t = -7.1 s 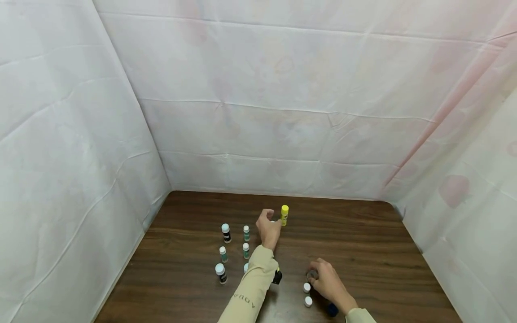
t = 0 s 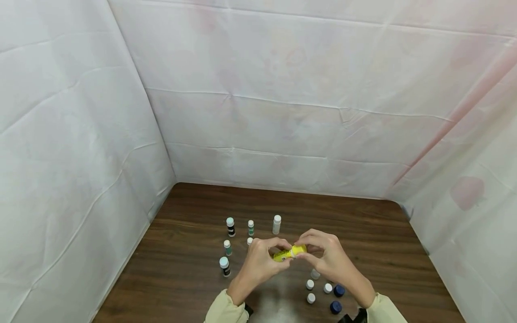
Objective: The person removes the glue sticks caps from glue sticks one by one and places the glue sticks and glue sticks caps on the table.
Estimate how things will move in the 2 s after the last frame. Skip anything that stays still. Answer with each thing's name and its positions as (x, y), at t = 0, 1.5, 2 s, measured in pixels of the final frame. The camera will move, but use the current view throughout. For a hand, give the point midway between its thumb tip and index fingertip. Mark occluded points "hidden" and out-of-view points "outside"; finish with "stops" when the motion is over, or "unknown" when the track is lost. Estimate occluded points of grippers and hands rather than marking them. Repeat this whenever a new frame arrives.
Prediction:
yellow glue stick cap: (301, 249) (302, 256) (312, 246)
right hand: (294, 256) (298, 261) (307, 253)

